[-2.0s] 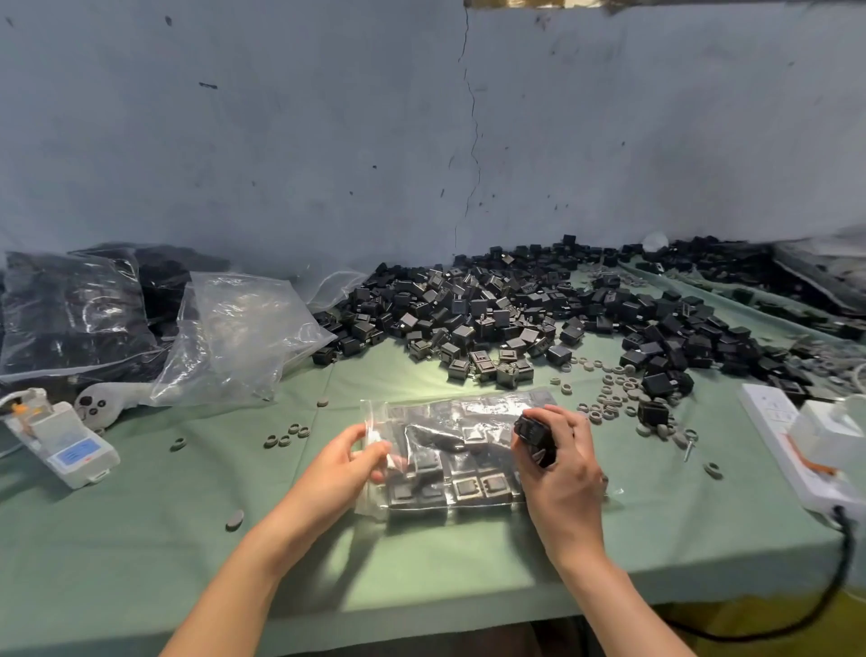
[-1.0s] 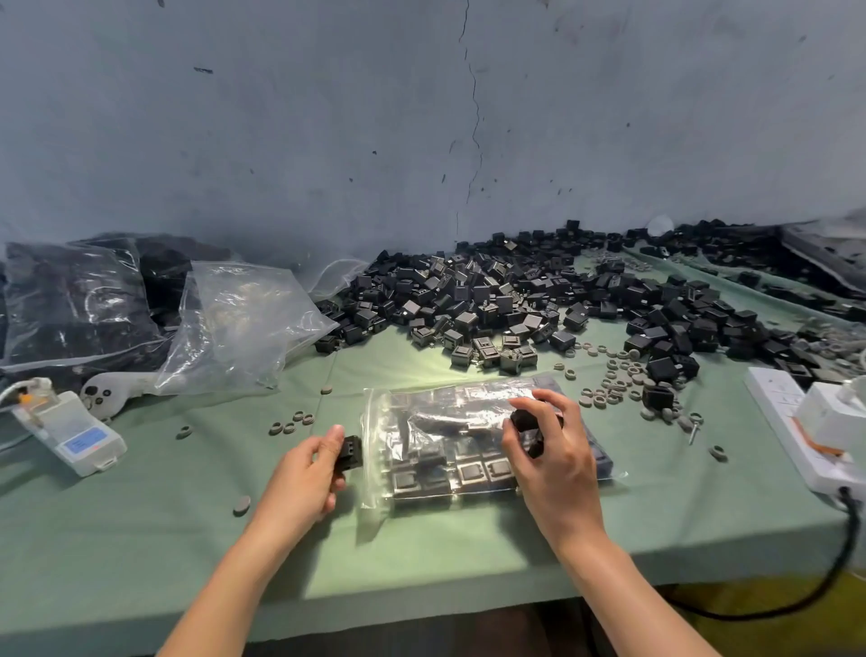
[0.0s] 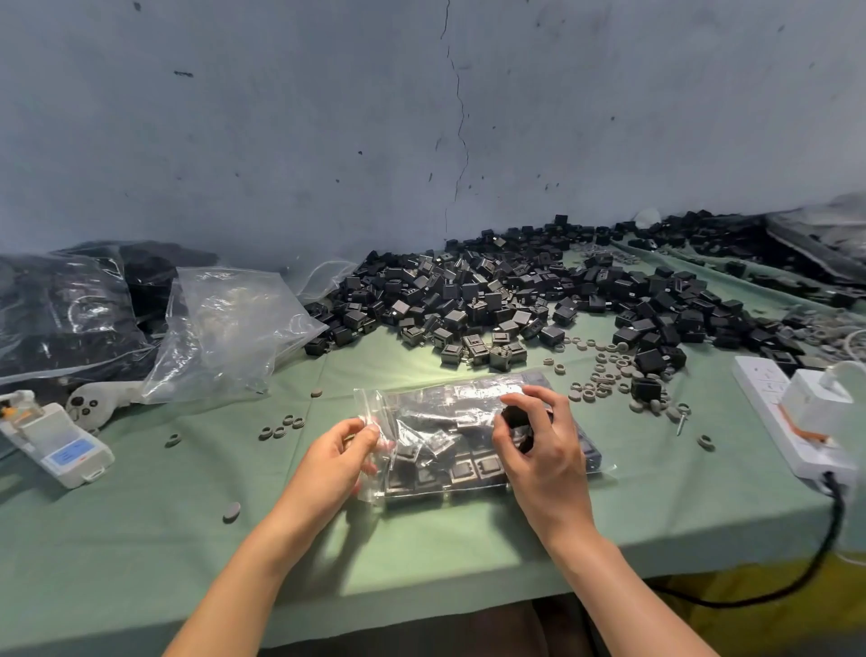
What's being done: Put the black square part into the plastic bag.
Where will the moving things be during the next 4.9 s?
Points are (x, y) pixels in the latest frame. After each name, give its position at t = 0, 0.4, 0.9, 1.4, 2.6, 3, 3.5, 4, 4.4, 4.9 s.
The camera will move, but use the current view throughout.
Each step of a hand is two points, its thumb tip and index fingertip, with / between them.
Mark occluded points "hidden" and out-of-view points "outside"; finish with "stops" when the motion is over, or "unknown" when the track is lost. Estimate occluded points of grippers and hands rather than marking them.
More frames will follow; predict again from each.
black square part: (516, 420) (514, 421) (519, 416) (402, 407) hidden (352, 455) hidden hidden hidden hidden
left hand: (372, 424)/(382, 430) (380, 426)/(382, 417) (305, 438)/(315, 424) (315, 419)/(333, 423) (348, 440)/(361, 436) (342, 440)/(357, 439) (350, 440)/(359, 445) (350, 439)/(360, 446) (360, 437)/(375, 445) (366, 426)/(330, 402)
right hand: (497, 424)/(505, 402) (495, 427)/(503, 404) (502, 421)/(511, 397) (389, 425)/(398, 373) (463, 455)/(445, 418) (450, 466)/(453, 421) (440, 427)/(446, 433) (440, 425)/(417, 439) (462, 406)/(449, 401) (505, 431)/(498, 417)

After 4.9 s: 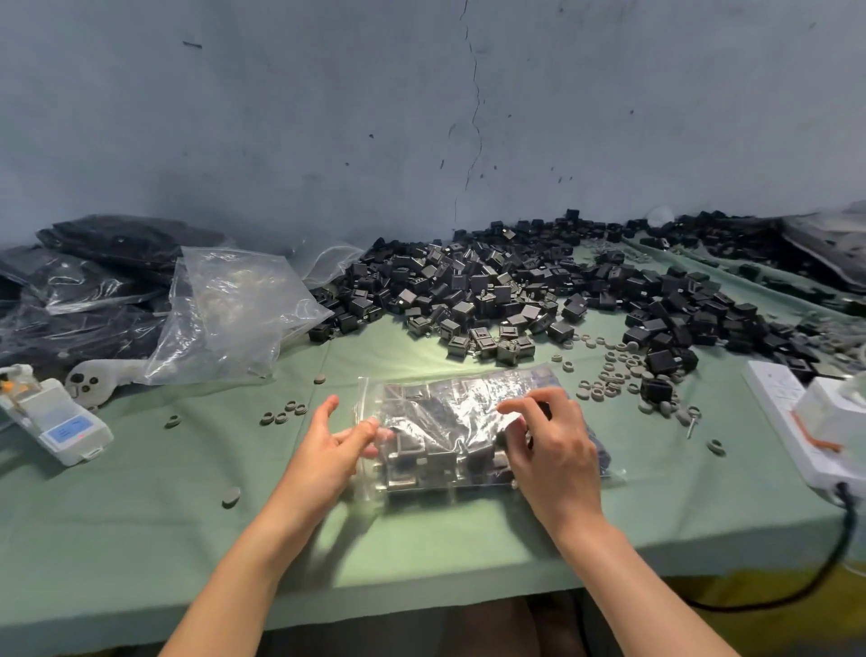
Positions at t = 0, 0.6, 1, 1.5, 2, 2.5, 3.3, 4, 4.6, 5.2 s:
left hand: (372, 416)/(335, 390) (398, 422)/(390, 389) (309, 423)/(324, 411) (316, 424)/(334, 415) (315, 424)/(334, 419) (316, 426)/(335, 419) (323, 428)/(338, 417) (405, 433)/(399, 391) (403, 439)/(406, 408) (420, 457)/(409, 394)
right hand: (513, 427)/(508, 413) (512, 430)/(510, 413) (524, 427)/(523, 400) (514, 428)/(495, 410) (500, 417)/(490, 389) (510, 415)/(506, 386) (490, 410)/(469, 398) (470, 410)/(457, 427) (441, 405)/(425, 425) (443, 403)/(428, 422)

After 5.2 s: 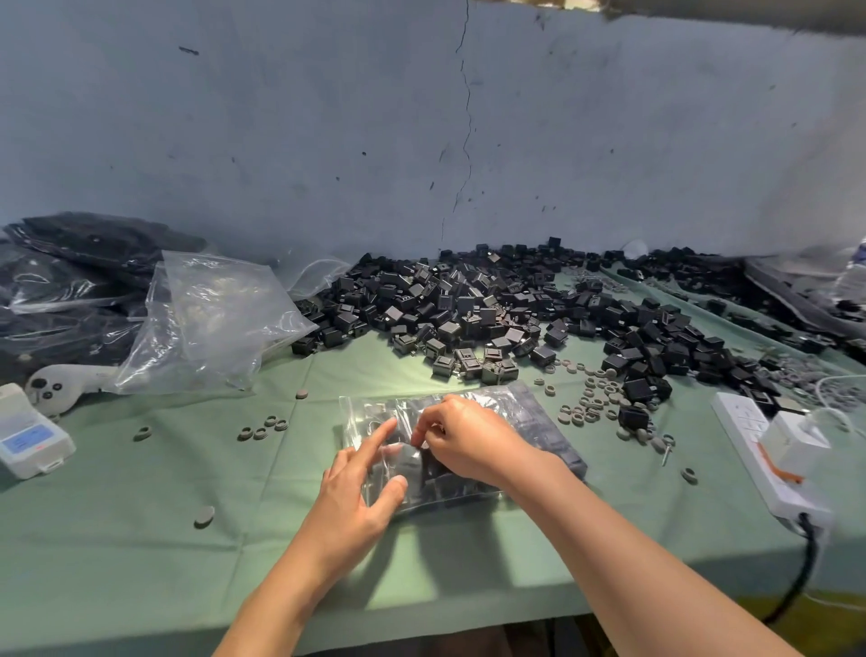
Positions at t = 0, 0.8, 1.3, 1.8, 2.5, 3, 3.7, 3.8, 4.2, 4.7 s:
black square part: hidden hidden (481, 434) (480, 412) (299, 472) (368, 480) hidden hidden hidden hidden
left hand: (404, 479)/(396, 414) (379, 457)/(384, 425) (368, 450)/(378, 428) (313, 434)/(321, 419) (294, 461)/(300, 464) (353, 467)/(364, 467) (363, 467)/(370, 455) (360, 467)/(367, 457) (373, 454)/(374, 461) (369, 451)/(375, 454)
right hand: (429, 424)/(412, 443) (460, 396)/(443, 391) (475, 392)/(457, 385) (471, 382)/(457, 381) (494, 431)/(490, 411) (516, 447)/(514, 426) stops

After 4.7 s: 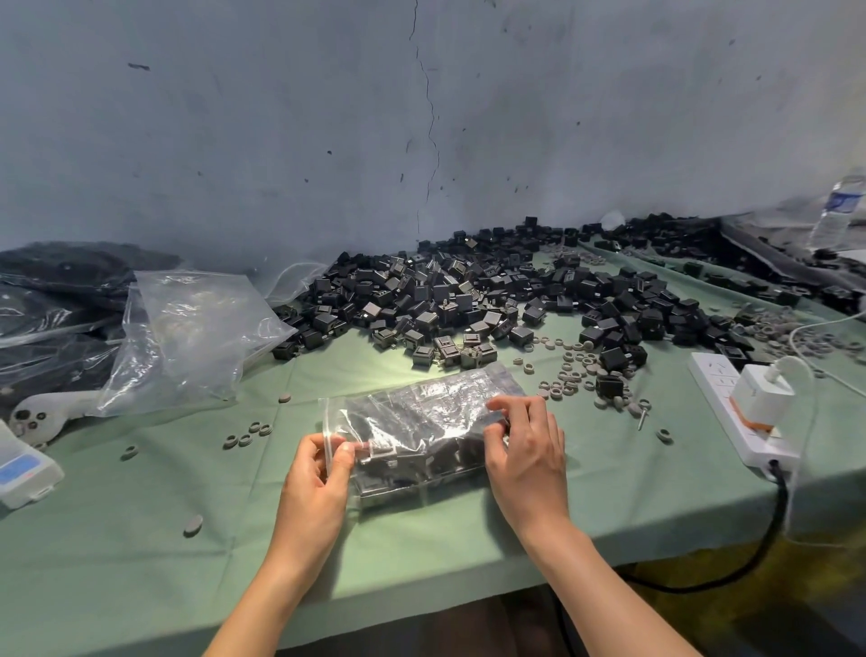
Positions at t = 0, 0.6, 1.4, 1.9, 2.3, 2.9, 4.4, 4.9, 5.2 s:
left hand: (347, 445)/(353, 447) (346, 450)/(353, 452) (355, 455)/(358, 460) (354, 450)/(356, 461) (348, 449)/(358, 458) (351, 448)/(363, 448) (341, 442)/(339, 442) (330, 459)/(347, 453) (340, 470)/(342, 456)
right hand: (497, 428)/(492, 410) (471, 432)/(464, 419) (468, 462)/(478, 413) (488, 415)/(455, 423) (450, 415)/(434, 430) (466, 370)/(455, 351) (491, 420)/(485, 393) (496, 421)/(485, 407) (465, 450)/(476, 420)

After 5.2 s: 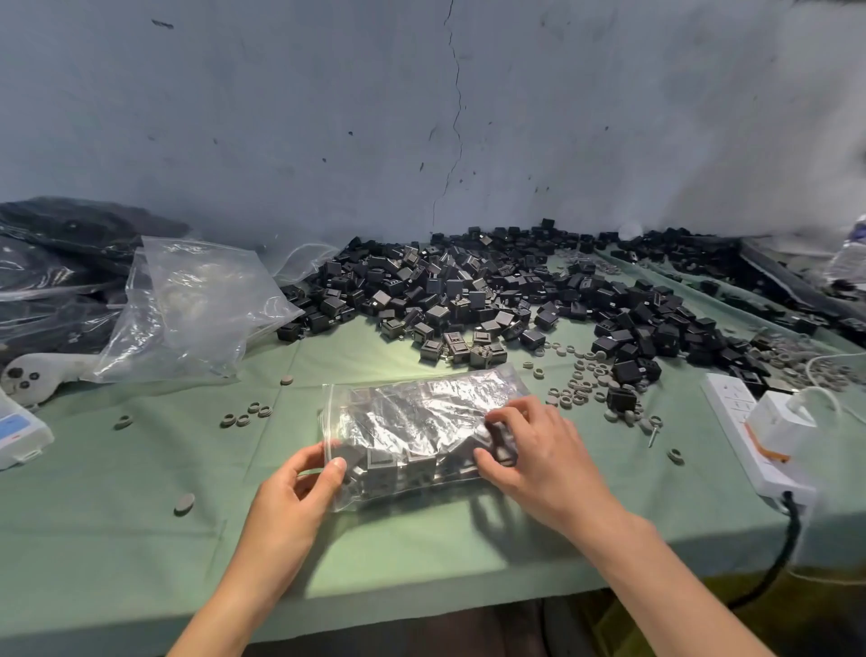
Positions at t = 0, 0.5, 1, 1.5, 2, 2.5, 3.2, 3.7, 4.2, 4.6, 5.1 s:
left hand: (342, 462)/(345, 447) (342, 464)/(343, 450) (341, 461)/(337, 446) (338, 462)/(337, 466) (336, 475)/(341, 451) (347, 470)/(347, 448) (338, 474)/(344, 451) (339, 465)/(317, 420) (371, 466)/(378, 420) (386, 480)/(394, 439) (302, 425)/(316, 395)
right hand: (472, 453)/(485, 422) (473, 455)/(484, 429) (472, 471)/(474, 420) (438, 461)/(431, 421) (379, 471)/(386, 423) (374, 464)/(384, 424) (426, 444)/(422, 421) (531, 396)/(527, 367) (480, 425)/(473, 403) (479, 428)/(475, 406) (345, 538)/(342, 474)

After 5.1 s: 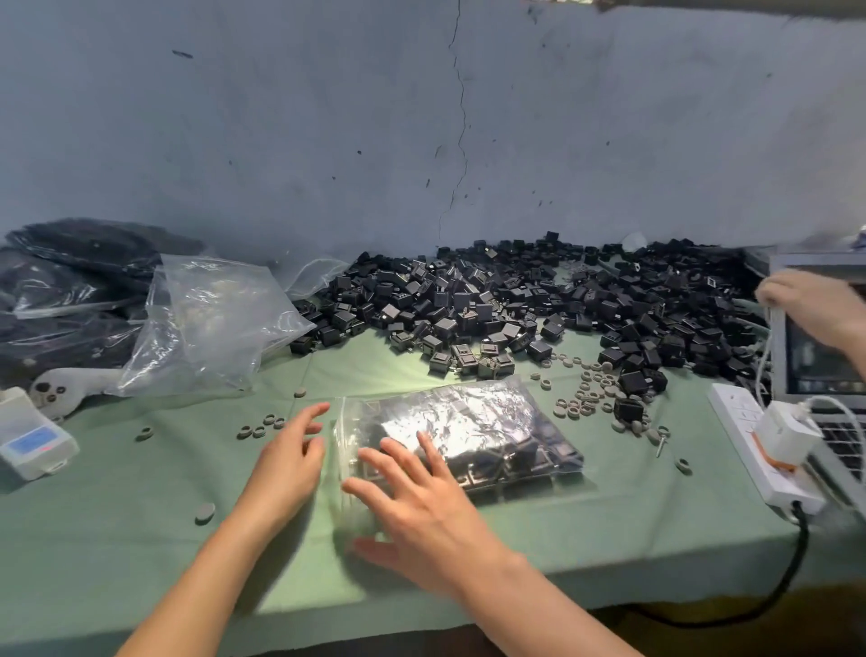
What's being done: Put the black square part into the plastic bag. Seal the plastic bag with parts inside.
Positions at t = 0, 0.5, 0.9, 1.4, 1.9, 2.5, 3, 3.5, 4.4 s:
clear zip bag of black parts: (456, 439) (468, 416) (410, 328) (401, 393) (399, 413) (400, 409) stops
left hand: (316, 436)/(328, 406) (363, 368)/(366, 381) (347, 169)/(352, 182) (340, 450)/(340, 447) (341, 481)/(347, 512) (343, 486)/(356, 494) (345, 470)/(363, 491) (356, 471)/(366, 494) (363, 468)/(373, 492)
right hand: (358, 546)/(356, 483) (432, 388)/(411, 369) (499, 202)/(495, 224) (472, 445)/(465, 439) (466, 473)/(453, 454) (360, 480)/(350, 494) (355, 484)/(350, 489) (362, 471)/(357, 488) (370, 467)/(358, 487)

